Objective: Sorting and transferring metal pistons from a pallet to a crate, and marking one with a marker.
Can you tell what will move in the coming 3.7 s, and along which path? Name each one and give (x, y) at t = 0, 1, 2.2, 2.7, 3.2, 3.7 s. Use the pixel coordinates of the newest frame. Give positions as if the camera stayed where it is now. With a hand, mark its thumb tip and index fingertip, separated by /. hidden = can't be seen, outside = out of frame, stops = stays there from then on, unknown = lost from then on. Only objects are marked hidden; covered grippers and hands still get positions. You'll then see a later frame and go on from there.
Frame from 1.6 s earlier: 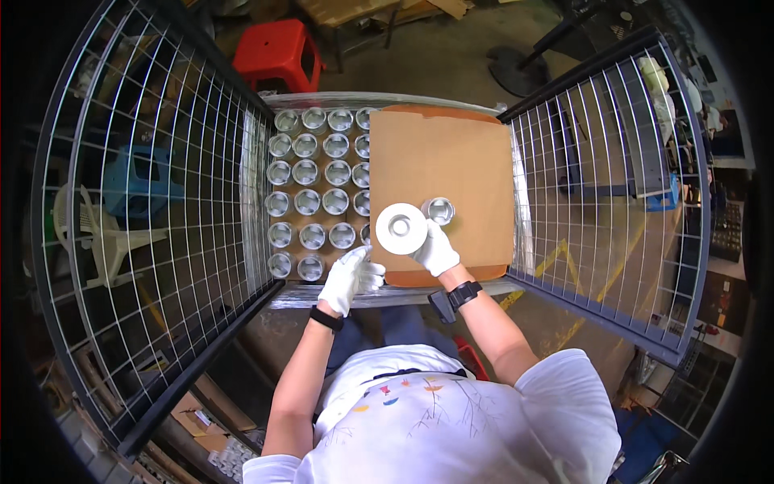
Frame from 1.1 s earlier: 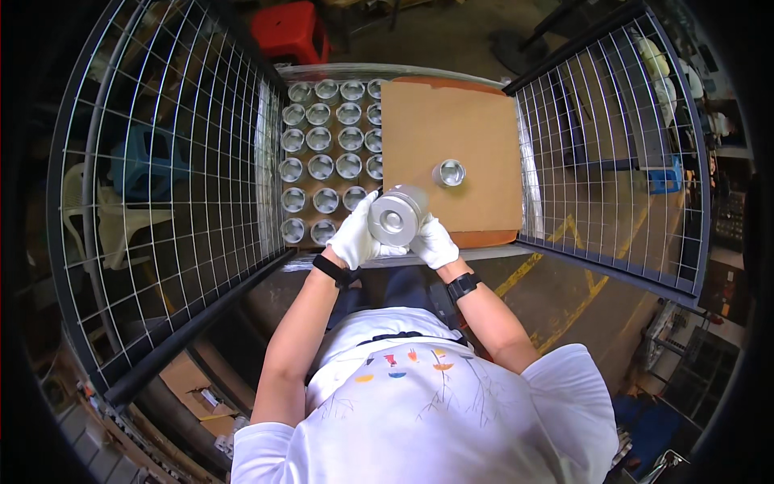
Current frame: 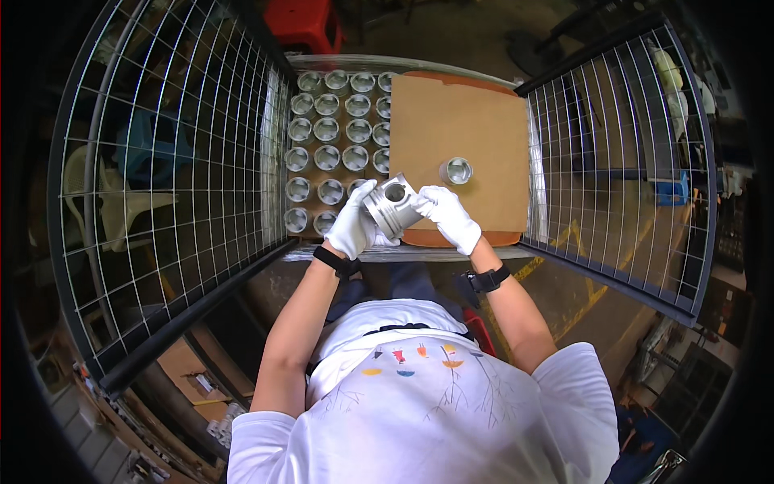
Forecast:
silver metal piston: (393, 206) (427, 220) (405, 267) (309, 373) (227, 421) (223, 411)
silver metal piston: (456, 171) (456, 171) (386, 232) (267, 395) (210, 454) (205, 442)
left hand: (370, 181)/(396, 186) (417, 193)/(439, 216) (301, 348)/(309, 336) (331, 454)/(331, 450) (328, 446)/(325, 441) (351, 432)/(349, 425)
right hand: (412, 207)/(413, 204) (436, 217)/(432, 207) (397, 245)/(400, 241) (289, 365)/(289, 361) (214, 421)/(213, 416) (215, 414)/(216, 411)

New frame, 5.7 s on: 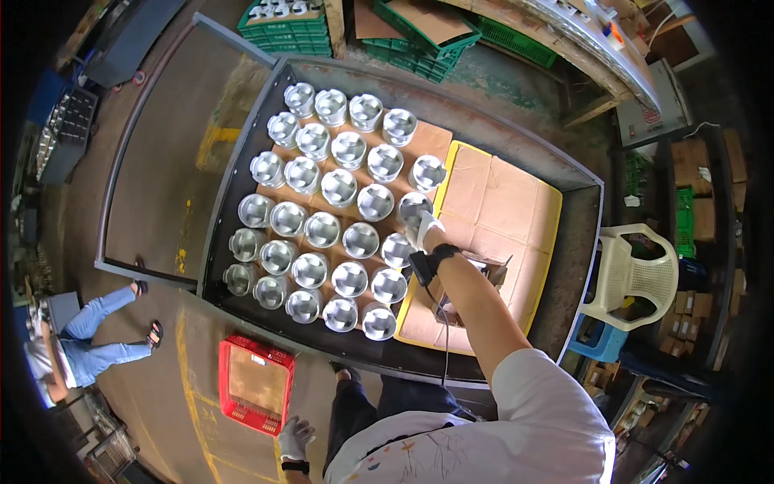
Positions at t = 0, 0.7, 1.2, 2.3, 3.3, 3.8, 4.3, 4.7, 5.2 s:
silver metal piston: (414, 209) (398, 213) stops
small marker pen: hidden (411, 186) (396, 170) (465, 249) hidden hidden hidden hidden hidden
left hand: (291, 421)/(296, 418) (296, 430)/(301, 427) (303, 428)/(307, 424) (274, 393)/(279, 392) (397, 446)/(396, 440) (410, 473)/(408, 472) (408, 463)/(402, 461) (417, 469)/(406, 462) (430, 474)/(421, 465)
right hand: (405, 222)/(406, 220) (418, 182)/(420, 184) (405, 165)/(404, 164) (463, 251)/(458, 247) outside outside outside outside outside

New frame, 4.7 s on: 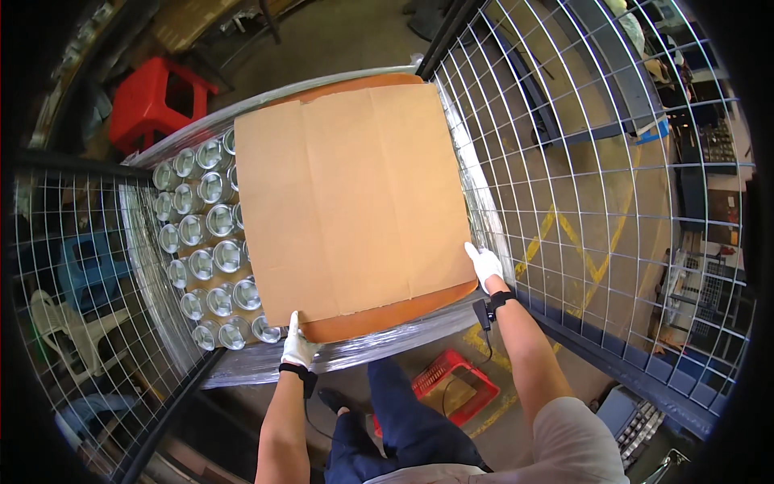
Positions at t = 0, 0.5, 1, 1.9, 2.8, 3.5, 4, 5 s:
tan cardboard sheet: (353, 200) (337, 198) (322, 279) outside (313, 481) outside outside outside
orange-brown divider board: (359, 207) (343, 210) (332, 296) outside outside outside outside outside
left hand: (290, 314)/(308, 313) (270, 300)/(286, 297) (263, 390)/(279, 402) outside outside outside outside outside
right hand: (464, 244)/(475, 251) (474, 222)/(468, 239) (516, 305)/(497, 307) (480, 440)/(484, 418) (458, 436)/(452, 419) outside/(314, 481) outside outside

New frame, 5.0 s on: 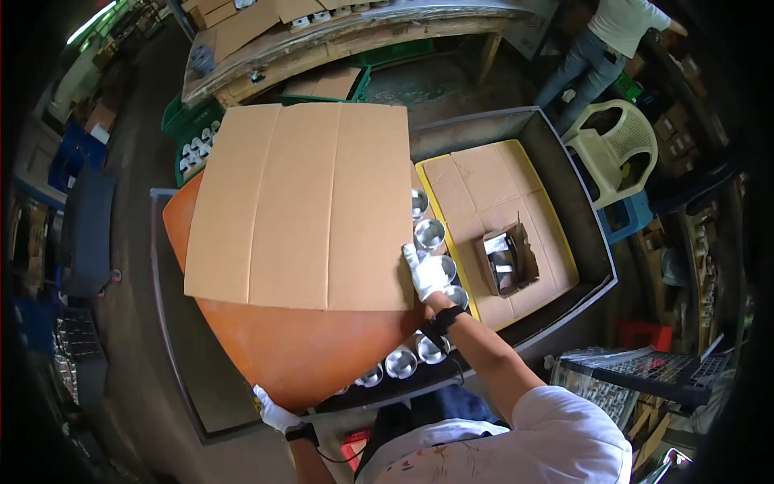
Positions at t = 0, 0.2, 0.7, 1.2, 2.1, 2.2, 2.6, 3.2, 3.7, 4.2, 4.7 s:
tan cardboard sheet: (302, 206) (299, 208) (303, 217) (328, 257) (262, 265) (261, 268) (270, 256) (270, 256) hidden hidden hidden
orange-brown divider board: (296, 272) (295, 265) (299, 263) (273, 269) (275, 270) (273, 274) (274, 299) (525, 426) stops
left hand: (258, 384)/(272, 384) (259, 386)/(272, 391) (270, 378)/(275, 387) (250, 375)/(254, 378) (263, 383)/(258, 385) (264, 386)/(259, 388) (280, 379)/(281, 374) (408, 418)/(409, 411) (527, 451)/(527, 445) (562, 442)/(559, 439) (566, 451)/(562, 448)
right hand: (414, 249)/(418, 262) (396, 257)/(404, 261) (393, 278)/(388, 275) (442, 311)/(435, 304) (373, 274)/(380, 266) (372, 283)/(378, 271) (423, 277)/(421, 270) (507, 467)/(500, 462) outside outside outside

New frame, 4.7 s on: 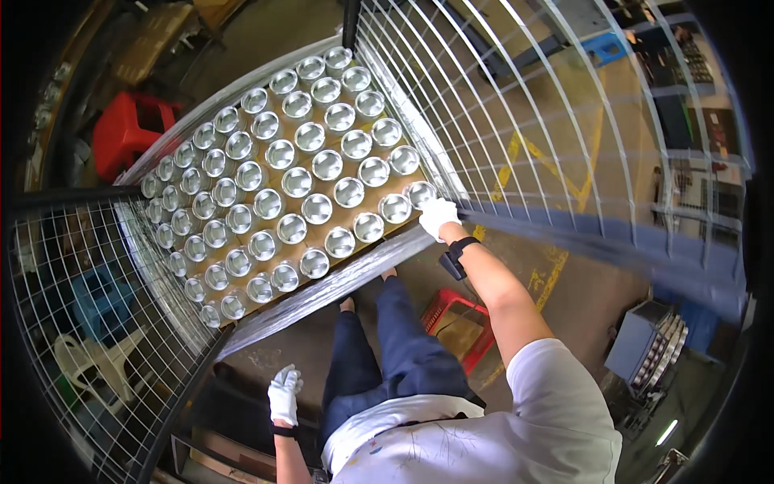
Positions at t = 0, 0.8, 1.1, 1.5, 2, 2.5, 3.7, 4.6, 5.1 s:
silver metal piston: (420, 195) (423, 205) (395, 226) (352, 294) (344, 344) (311, 328) (287, 327) (288, 345) (267, 371)
left hand: (292, 373)/(294, 367) (327, 354)/(326, 347) (311, 299)/(320, 291) (303, 307)/(351, 311) (357, 384)/(334, 320) (280, 344)/(335, 339) (243, 332)/(280, 302) (244, 348)/(267, 320) (232, 379)/(254, 348)
right hand: (426, 213)/(428, 210) (424, 199)/(423, 194) (411, 213)/(397, 206) (364, 274)/(344, 267) (332, 297)/(324, 298) (313, 283)/(290, 291) (300, 295)/(287, 292) (289, 324)/(295, 314) (276, 298)/(285, 303)

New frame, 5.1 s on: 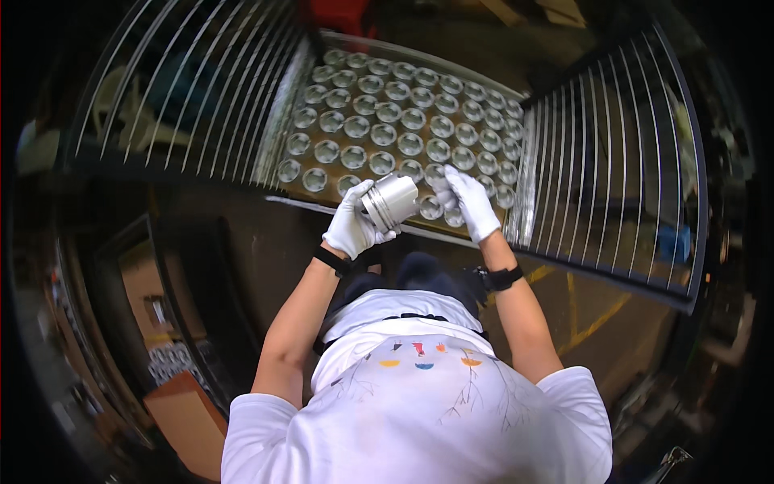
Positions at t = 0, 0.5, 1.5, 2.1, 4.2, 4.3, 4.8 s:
silver metal piston: (391, 201) (283, 272) (161, 359) (126, 339) (138, 353) (138, 353) hidden
left hand: (365, 181)/(391, 184) (260, 271)/(285, 251) (160, 354)/(161, 340) (217, 388)/(239, 400) (209, 372)/(215, 375) (209, 370)/(214, 371) (212, 269)/(203, 264)
right hand: (452, 168)/(440, 180) (335, 202)/(339, 212) (159, 338)/(166, 338) (129, 331)/(134, 330) (199, 311)/(208, 303) (234, 302)/(244, 293) (409, 239)/(412, 247)

